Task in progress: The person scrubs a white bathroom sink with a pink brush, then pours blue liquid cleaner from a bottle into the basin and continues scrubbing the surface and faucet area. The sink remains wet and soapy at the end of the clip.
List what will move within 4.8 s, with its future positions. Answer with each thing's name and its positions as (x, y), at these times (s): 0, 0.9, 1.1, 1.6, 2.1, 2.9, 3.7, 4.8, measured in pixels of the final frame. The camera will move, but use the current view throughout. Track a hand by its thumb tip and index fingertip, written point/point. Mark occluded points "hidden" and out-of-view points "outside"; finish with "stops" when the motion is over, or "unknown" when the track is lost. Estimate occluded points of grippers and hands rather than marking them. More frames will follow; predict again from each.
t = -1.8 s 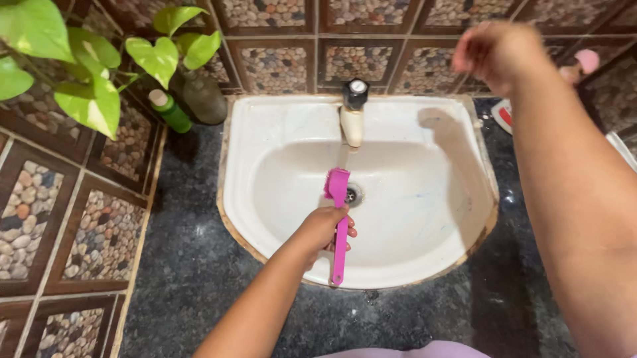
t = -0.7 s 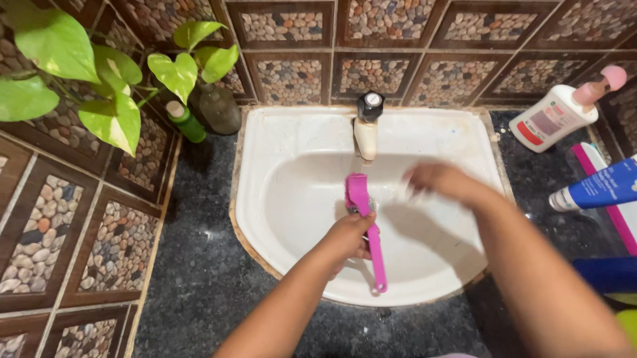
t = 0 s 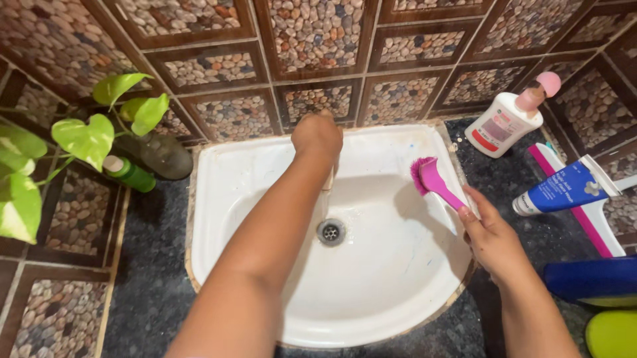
pink scrub brush: (453, 200) (389, 280) (421, 220) (403, 274) (419, 232) (447, 256) (421, 208) (450, 266)
black faucet knob: (320, 121) (325, 133) stops
left hand: (347, 125)/(327, 117) (289, 261)/(278, 240) (267, 261)/(254, 246) (262, 256)/(251, 249) (260, 259)/(251, 256) (258, 258)/(247, 252) (252, 259)/(247, 260) (246, 259)/(245, 259)
right hand: (460, 210)/(459, 193) (400, 279)/(397, 271) (416, 241)/(421, 240) (409, 278)/(406, 270) (422, 257)/(426, 250) (455, 272)/(447, 262) (422, 215)/(434, 220) (465, 273)/(469, 273)

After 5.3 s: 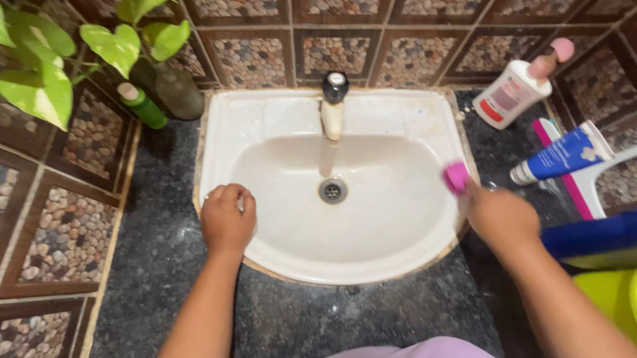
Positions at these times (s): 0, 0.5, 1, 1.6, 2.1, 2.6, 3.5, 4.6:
pink scrub brush: (464, 187) (459, 163) (441, 121) (441, 136) (441, 117) (419, 116) (438, 112) (396, 107)
right hand: (469, 202)/(469, 188) (466, 180)/(461, 167) (443, 130)/(439, 124) (447, 143)/(443, 133) (441, 123)/(441, 116) (425, 128)/(429, 128) (438, 130)/(438, 121) (398, 128)/(397, 120)

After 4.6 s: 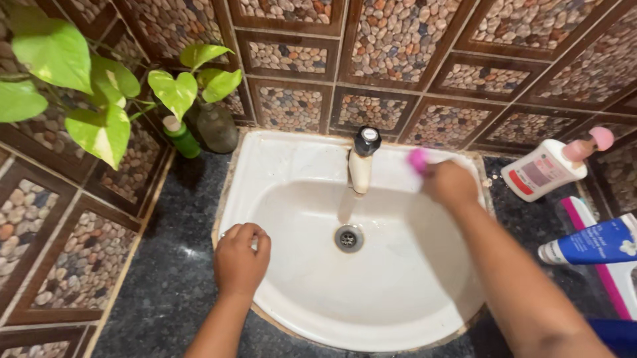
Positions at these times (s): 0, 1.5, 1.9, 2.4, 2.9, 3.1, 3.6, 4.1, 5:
pink scrub brush: (422, 164) (393, 175) (412, 173) (383, 186) (396, 223) (375, 246) (349, 296) (351, 307) (511, 328)
left hand: (263, 233)/(262, 236) (261, 233)/(260, 235) (261, 234)/(260, 237) (261, 234)/(260, 236) (260, 237)/(259, 239) (258, 237)/(258, 238) (257, 237)/(257, 239) (255, 239)/(254, 241) (507, 303)/(501, 287)
right hand: (422, 185)/(422, 177) (397, 181)/(399, 180) (412, 180)/(419, 179) (389, 197)/(385, 189) (389, 223)/(402, 226) (382, 256)/(382, 257) (368, 295)/(365, 294) (364, 314)/(360, 310) (499, 314)/(501, 289)

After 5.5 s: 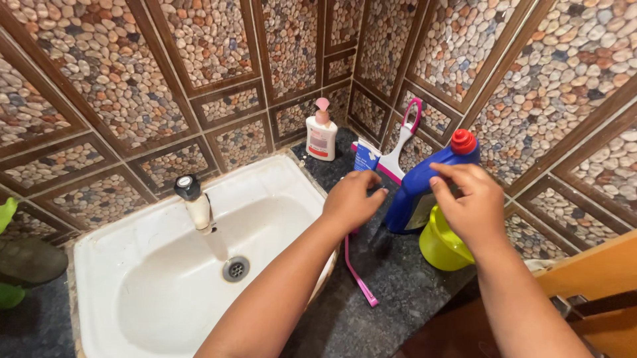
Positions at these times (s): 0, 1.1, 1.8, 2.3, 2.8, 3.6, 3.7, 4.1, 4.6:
blue cleaner bottle with red cap: (423, 189) (430, 167) (426, 175) (425, 175) (426, 174) (413, 172) stops
left hand: (385, 192)/(377, 182) (422, 195)/(405, 165) (421, 197)/(405, 172) (419, 196)/(400, 176) (418, 196)/(400, 177) (413, 195)/(394, 176) (413, 196)/(393, 176) (413, 197)/(393, 178) (414, 196)/(394, 173)
right hand: (434, 180)/(435, 164) (444, 141)/(460, 126) (443, 151)/(471, 136) (441, 135)/(459, 128) (435, 140)/(463, 134) (424, 128)/(451, 130) (424, 132)/(452, 130) (425, 142)/(445, 127) (433, 123)/(442, 124)

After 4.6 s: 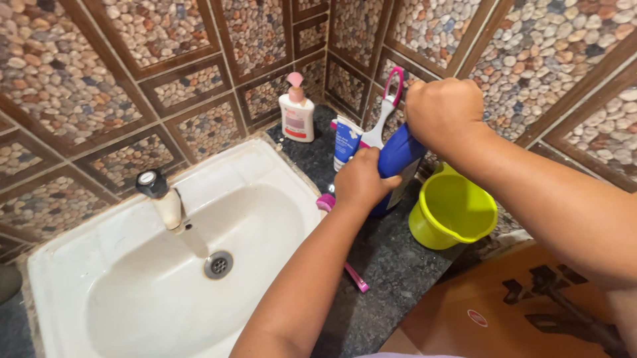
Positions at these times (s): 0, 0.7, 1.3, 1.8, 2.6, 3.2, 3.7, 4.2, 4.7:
blue cleaner bottle with red cap: (398, 161) (404, 156) (404, 156) (407, 163) (356, 176) (342, 171) (287, 157) (184, 190) (127, 178)
left hand: (399, 180)/(378, 156) (400, 179)/(379, 159) (397, 181)/(377, 159) (399, 188)/(381, 164) (358, 204)/(337, 183) (343, 203)/(317, 168) (178, 299)/(145, 288) (158, 345)/(135, 335) (175, 345)/(160, 332)
right hand: (417, 100)/(427, 101) (414, 116)/(435, 101) (413, 98)/(440, 106) (423, 125)/(455, 112) (371, 188)/(364, 140) (353, 194)/(347, 157) (299, 179)/(297, 142) (183, 198)/(171, 191) (99, 198)/(89, 196)

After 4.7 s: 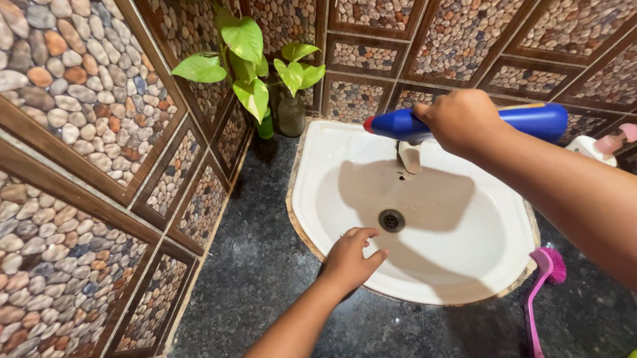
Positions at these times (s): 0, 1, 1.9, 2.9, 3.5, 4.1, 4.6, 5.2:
blue cleaner bottle with red cap: (468, 122) (453, 192) (436, 206) (474, 171) (465, 134) (435, 126) (452, 162) (433, 199)
left hand: (386, 254)/(376, 235) (448, 211)/(429, 181) (427, 220)/(419, 194) (445, 219)/(416, 179) (429, 235)/(412, 209) (419, 193)/(407, 182) (444, 182)/(421, 157) (417, 216)/(411, 190)
right hand: (439, 122)/(427, 115) (464, 211)/(461, 181) (492, 207)/(510, 184) (466, 186)/(488, 150) (449, 146)/(442, 118) (433, 141)/(412, 102) (482, 181)/(473, 150) (498, 186)/(522, 174)

